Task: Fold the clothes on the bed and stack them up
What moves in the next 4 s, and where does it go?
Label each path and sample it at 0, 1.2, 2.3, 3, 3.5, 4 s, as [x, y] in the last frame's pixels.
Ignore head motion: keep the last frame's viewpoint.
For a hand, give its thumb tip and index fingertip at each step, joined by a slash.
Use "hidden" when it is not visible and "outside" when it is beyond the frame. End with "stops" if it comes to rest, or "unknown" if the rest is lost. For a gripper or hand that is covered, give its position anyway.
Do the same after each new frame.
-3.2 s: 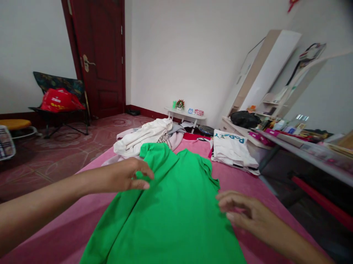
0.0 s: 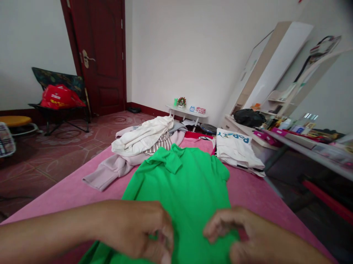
green T-shirt: [181, 199] [180, 193] [177, 191] [181, 183] [183, 180] [184, 186]
left hand: [177, 245]/[181, 250] [170, 150]/[172, 146] [174, 134]/[175, 136] [175, 135]/[178, 134] [180, 144]/[178, 137] [180, 156]/[180, 151]
right hand: [213, 231]/[202, 215] [231, 170]/[229, 166] [208, 148]/[210, 147] [199, 150]/[204, 144] [196, 152]/[200, 148] unknown

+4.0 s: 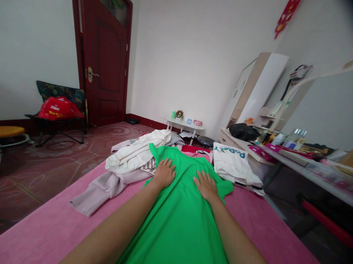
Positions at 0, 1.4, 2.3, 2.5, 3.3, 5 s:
green T-shirt: [179, 207] [179, 207] [178, 207] [178, 207] [175, 218] [168, 238]
left hand: [176, 172]/[176, 167] [174, 173]/[176, 169] [174, 173]/[176, 170] [174, 173]/[176, 170] [176, 176]/[177, 170] [132, 199]/[130, 197]

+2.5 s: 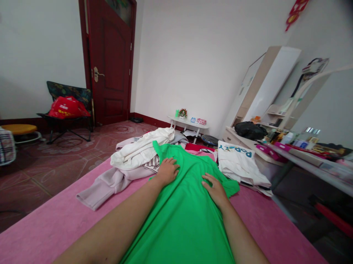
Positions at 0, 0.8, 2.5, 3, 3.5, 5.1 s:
green T-shirt: [182, 205] [179, 216] [173, 235] [175, 212] [173, 210] [166, 210]
left hand: [178, 171]/[180, 167] [180, 174]/[181, 168] [136, 194]/[134, 192] [164, 162]/[164, 153] [157, 155]/[158, 153] unknown
right hand: [203, 181]/[201, 177] [200, 186]/[200, 177] [257, 248]/[247, 233] [232, 186]/[234, 187] [215, 172]/[218, 165] [148, 150]/[157, 147]

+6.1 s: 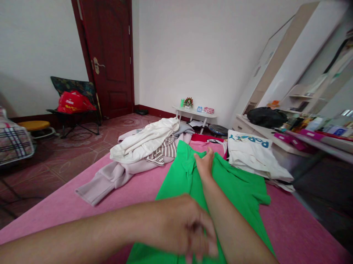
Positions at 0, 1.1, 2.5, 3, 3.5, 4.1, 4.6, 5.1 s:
green T-shirt: [197, 192] [197, 200] [196, 216] [202, 223] [201, 240] outside [193, 254] [187, 217]
left hand: [212, 247]/[213, 256] [178, 174]/[187, 172] [189, 187]/[188, 171] [189, 188]/[188, 172] [188, 187]/[187, 173] [196, 180]/[193, 167] [198, 172]/[200, 170] [187, 162]/[193, 158]
right hand: [196, 154]/[206, 148] [211, 160]/[206, 158] [194, 165]/[195, 157] [256, 183]/[260, 178] [219, 157]/[221, 148] outside unknown

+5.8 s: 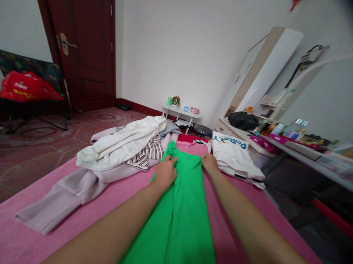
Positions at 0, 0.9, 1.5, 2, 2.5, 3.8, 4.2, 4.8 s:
green T-shirt: [179, 202] [169, 233] outside [181, 183] [169, 262] [158, 243] [160, 246] [167, 242]
left hand: [172, 167]/[178, 159] [163, 172]/[169, 156] outside [168, 163]/[167, 173] outside [157, 183]/[151, 183] [166, 210]/[162, 193] [147, 180]/[154, 169]
right hand: [204, 157]/[202, 158] [190, 187]/[191, 173] outside [207, 176]/[198, 177] outside/[187, 256] [166, 180]/[167, 186] [174, 175]/[176, 183] [195, 177]/[194, 178]

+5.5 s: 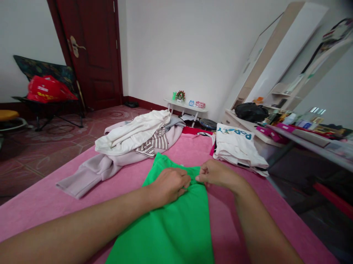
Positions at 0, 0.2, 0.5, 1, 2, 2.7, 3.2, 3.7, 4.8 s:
green T-shirt: [171, 216] [170, 218] [169, 220] [170, 219] [170, 218] [169, 216] [168, 216] [171, 213] [179, 180]
left hand: [184, 189]/[185, 189] [187, 189]/[184, 193] [188, 199]/[182, 196] [190, 198]/[191, 193] [170, 161]/[166, 158] [162, 171]/[166, 167] [165, 164]/[161, 156] [164, 158]/[168, 148] [170, 145]/[171, 140]
right hand: [198, 180]/[203, 183] [202, 190]/[205, 189] [206, 190]/[206, 195] [204, 190]/[201, 185] [199, 175]/[209, 184] [196, 182]/[193, 178] [195, 178]/[197, 172] [198, 172]/[199, 167] [207, 148]/[207, 147]

